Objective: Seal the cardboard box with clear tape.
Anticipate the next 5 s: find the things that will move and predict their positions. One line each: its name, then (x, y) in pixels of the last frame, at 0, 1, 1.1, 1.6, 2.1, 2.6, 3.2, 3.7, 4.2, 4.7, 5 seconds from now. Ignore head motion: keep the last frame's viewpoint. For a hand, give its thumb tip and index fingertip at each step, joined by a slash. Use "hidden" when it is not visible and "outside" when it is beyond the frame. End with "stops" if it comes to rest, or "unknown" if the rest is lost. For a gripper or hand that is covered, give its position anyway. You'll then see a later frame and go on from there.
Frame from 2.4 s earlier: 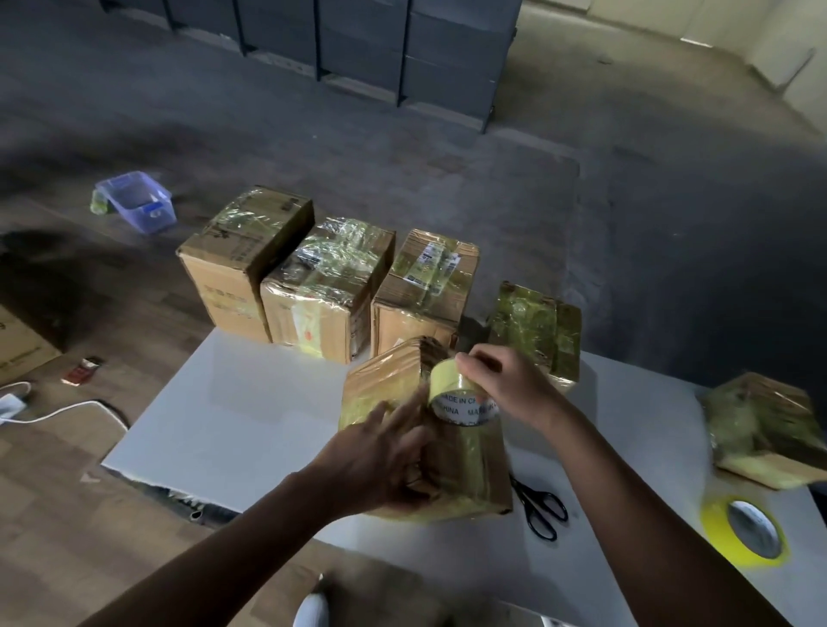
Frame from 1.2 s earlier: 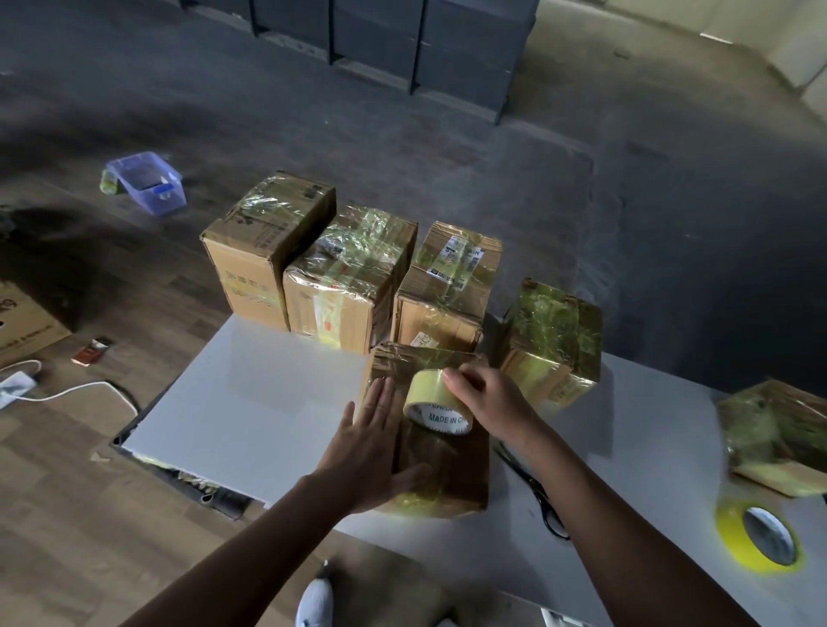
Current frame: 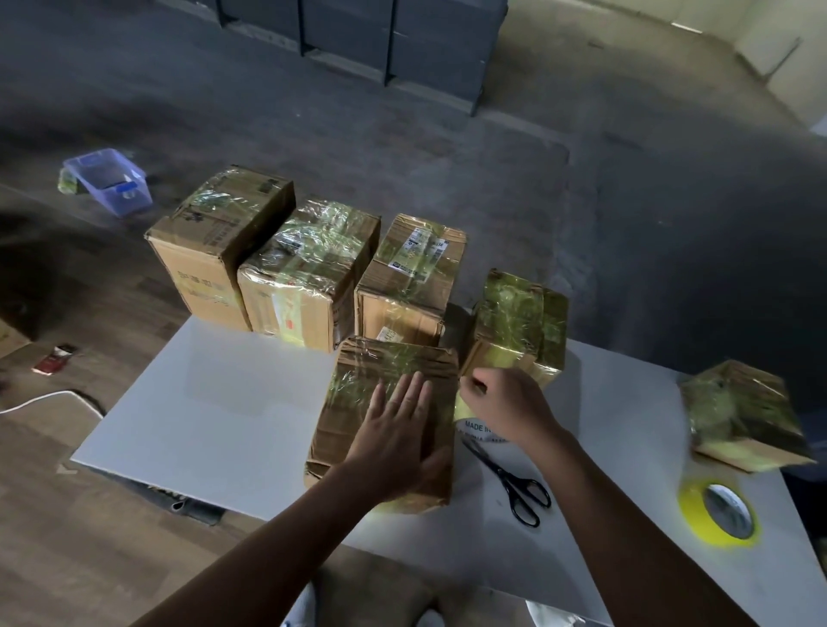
large creased cardboard box: (384, 424) (400, 423) (400, 423) (387, 421) (405, 423) (377, 419) (376, 417) (389, 427) stops
clear packing tape roll: (479, 419) (469, 443) (469, 444) (477, 435) (483, 395) (426, 383) (441, 396) (422, 394) (439, 399) (474, 411) (474, 408)
left hand: (449, 446)/(428, 376) (411, 491)/(468, 428) (405, 488)/(470, 431) (387, 482)/(456, 423) (402, 465)/(444, 393) (401, 412)/(394, 344) (375, 397)/(373, 345) (384, 420)/(380, 365) (404, 417)/(388, 354) (420, 427)/(399, 360) (446, 450)/(430, 375)
right hand: (465, 377)/(493, 401) (467, 408)/(469, 423) (470, 412)/(470, 422) (473, 399)/(486, 424) (469, 354)/(483, 380) (431, 341)/(437, 377) (434, 359)/(456, 391) (424, 364)/(435, 390) (423, 358)/(456, 383) (464, 373)/(495, 401) (468, 371)/(487, 402)

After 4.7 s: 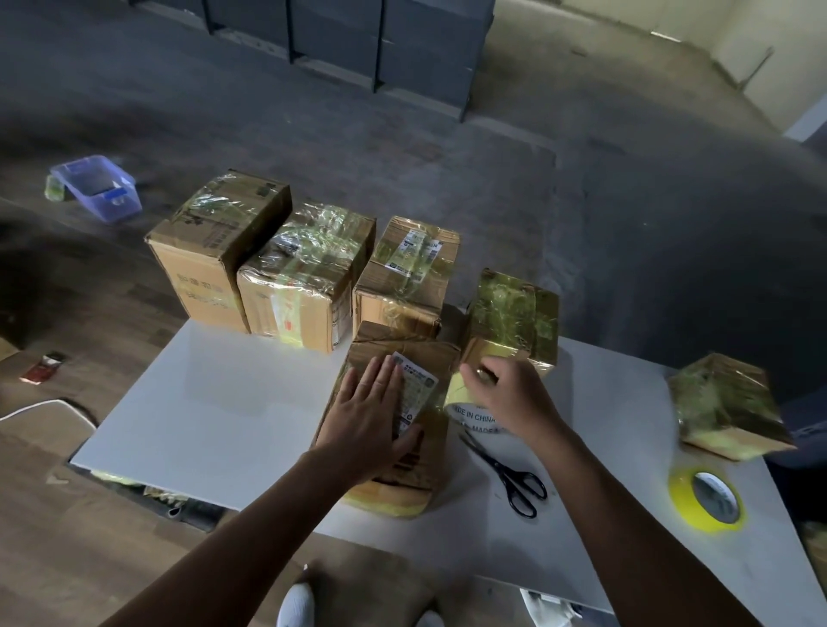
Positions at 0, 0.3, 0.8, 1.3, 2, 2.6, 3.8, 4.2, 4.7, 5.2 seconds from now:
large creased cardboard box: (389, 420) (385, 419) (389, 420) (377, 418) (397, 427) (395, 438) (411, 432) (404, 431) stops
clear packing tape roll: (473, 402) (473, 399) (489, 438) (465, 427) (411, 380) (392, 390) (463, 415) (467, 415) (496, 422) (531, 461)
left hand: (421, 419)/(399, 356) (447, 441)/(429, 369) (460, 444)/(428, 369) (437, 419)/(431, 363) (376, 403)/(377, 353) (372, 414)/(355, 368) (423, 424)/(406, 369) (435, 448)/(420, 387) (476, 461)/(460, 395) (476, 466)/(450, 398)
right hand: (463, 366)/(493, 392) (467, 364)/(485, 394) (479, 400)/(493, 427) (461, 391)/(476, 420) (411, 353)/(424, 380) (382, 357)/(412, 384) (454, 367)/(476, 398) (466, 377)/(485, 411) (488, 379)/(506, 413) (518, 427)/(554, 450)

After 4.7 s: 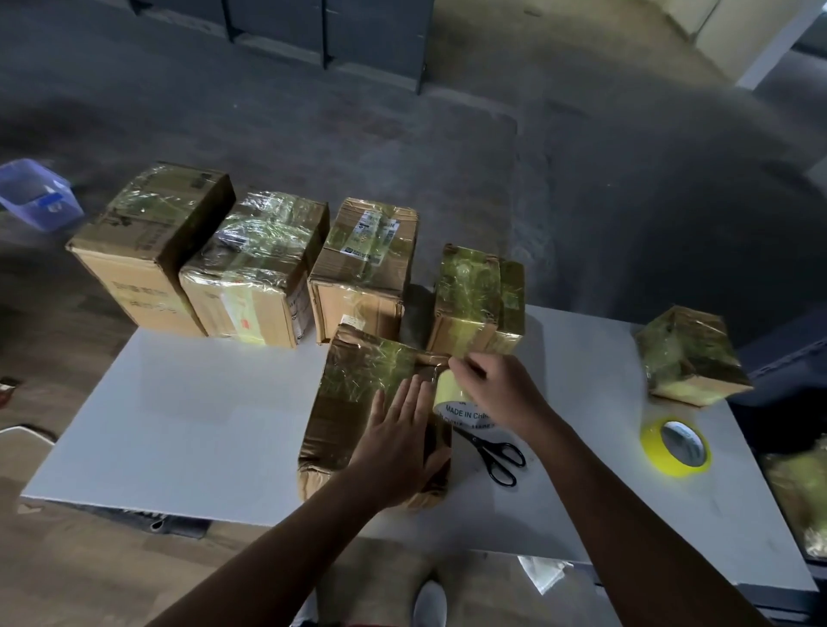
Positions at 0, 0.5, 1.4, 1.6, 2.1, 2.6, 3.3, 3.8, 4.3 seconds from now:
large creased cardboard box: (375, 416) (374, 418) (364, 414) (410, 416) (392, 439) (392, 438) (389, 430) (399, 427) (398, 426)
clear packing tape roll: (463, 401) (503, 434) (459, 408) (454, 373) (397, 391) (430, 402) (463, 409) (503, 428) (479, 440)
left hand: (448, 441)/(427, 377) (448, 446)/(418, 381) (406, 415)/(385, 356) (404, 403)/(401, 367) (372, 409)/(358, 358) (410, 428)/(393, 365) (453, 492)/(417, 389) (447, 510)/(415, 390) (473, 456)/(446, 386)
right hand: (451, 358)/(472, 390) (489, 402)/(524, 420) (453, 377)/(476, 402) (456, 333)/(473, 364) (386, 355)/(408, 383) (416, 357)/(443, 386) (447, 361)/(477, 393) (491, 391)/(523, 414) (471, 409)/(491, 431)

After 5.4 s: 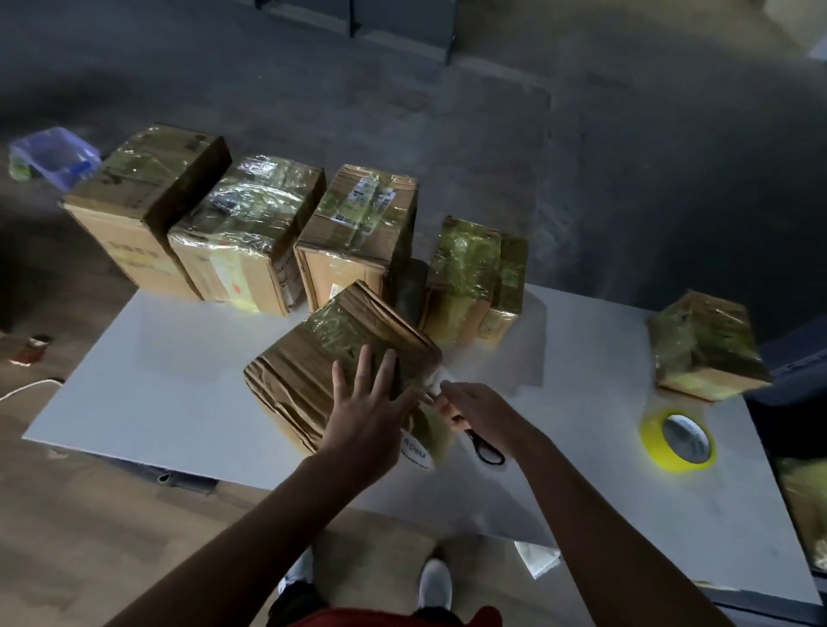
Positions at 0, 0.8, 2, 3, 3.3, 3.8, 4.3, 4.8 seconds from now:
clear packing tape roll: (423, 441) (424, 437) (404, 439) stops
black-handled scissors: (474, 436) (461, 425) (468, 381) (431, 372) (428, 369) (430, 368) (425, 371) (421, 372)
left hand: (402, 428)/(424, 373) (408, 442)/(391, 438) (392, 437)/(391, 439) (398, 438)/(395, 445) (397, 438)/(389, 445) (397, 440)/(389, 443) (392, 440)/(388, 441) (392, 445)/(388, 448)
right hand: (439, 384)/(433, 412) (479, 438)/(488, 429) (484, 406)/(467, 388) (451, 393)/(429, 378) (448, 392)/(426, 376) (452, 390)/(429, 375) (444, 395)/(424, 379) (438, 399)/(419, 382)

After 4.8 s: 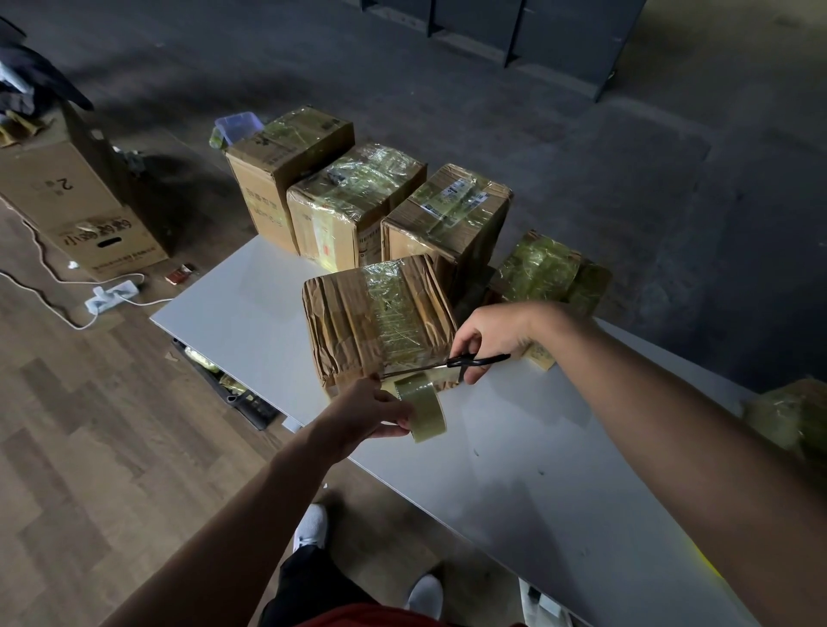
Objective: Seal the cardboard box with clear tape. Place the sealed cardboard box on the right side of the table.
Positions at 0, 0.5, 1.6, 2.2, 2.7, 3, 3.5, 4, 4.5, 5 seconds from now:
large creased cardboard box: (380, 327) (380, 327) (380, 327) (380, 327) (374, 312) (368, 318) (385, 351) (391, 353) (392, 355) (401, 352)
clear packing tape roll: (420, 408) (420, 426) (463, 438) (453, 429) stops
black-handled scissors: (456, 362) (461, 369) (506, 439) (526, 463) stops
left hand: (404, 413)/(402, 416) (410, 420)/(396, 394) (450, 426)/(435, 406) (434, 415)/(438, 417) (402, 360)/(413, 329) (421, 332)/(425, 313) (390, 305)/(371, 305) (381, 300)/(384, 324) (383, 303)/(380, 318) (398, 288)/(381, 309)
right hand: (459, 384)/(448, 366) (468, 392)/(459, 370) (519, 465)/(524, 459) (454, 374)/(453, 363) (434, 326)/(447, 337) (419, 327)/(439, 341) (426, 306)/(457, 314) (417, 321)/(454, 339) (416, 316)/(427, 354) (442, 311)/(447, 348)

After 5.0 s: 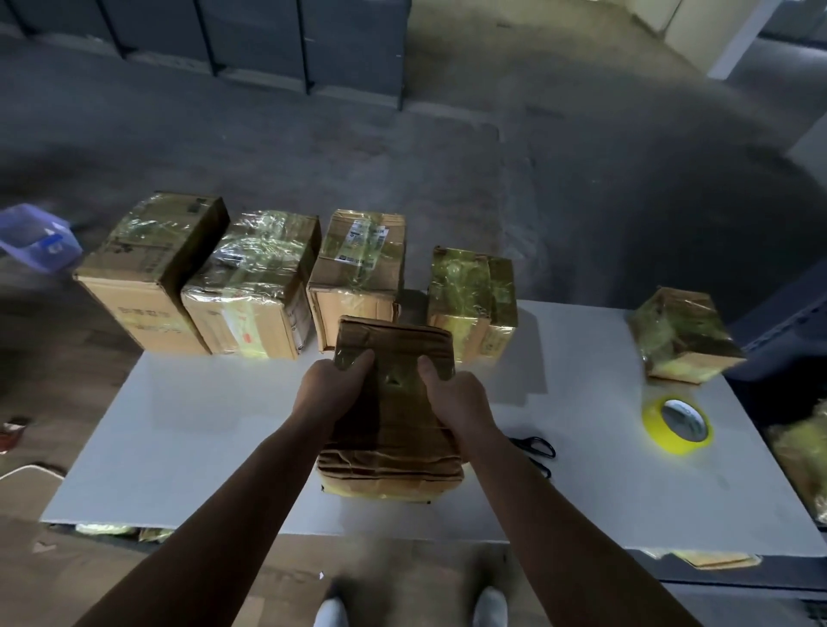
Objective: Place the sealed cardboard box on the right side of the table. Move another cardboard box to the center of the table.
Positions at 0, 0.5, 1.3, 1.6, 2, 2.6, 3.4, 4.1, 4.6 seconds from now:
large creased cardboard box: (392, 407) (479, 333) (620, 264) (609, 311) (612, 325) (623, 321) stops
slim small cardboard box: (501, 306) (501, 306) (501, 306) (501, 306) (501, 306) (501, 306) (506, 295) (526, 309) (423, 375)
left hand: (374, 352)/(362, 378) (503, 257)/(500, 278) (629, 231)/(610, 235) (611, 288)/(602, 281) (631, 332)/(606, 288) (579, 284)/(560, 261) (499, 291)/(498, 291) (568, 330)/(510, 309) (464, 390)/(406, 376)
right hand: (421, 354)/(431, 384) (550, 274)/(537, 317) (673, 256)/(681, 255) (655, 296)/(669, 288) (644, 311)/(670, 292) (598, 289)/(602, 274) (495, 329)/(505, 326) (530, 356)/(540, 344) (454, 409)/(450, 416)

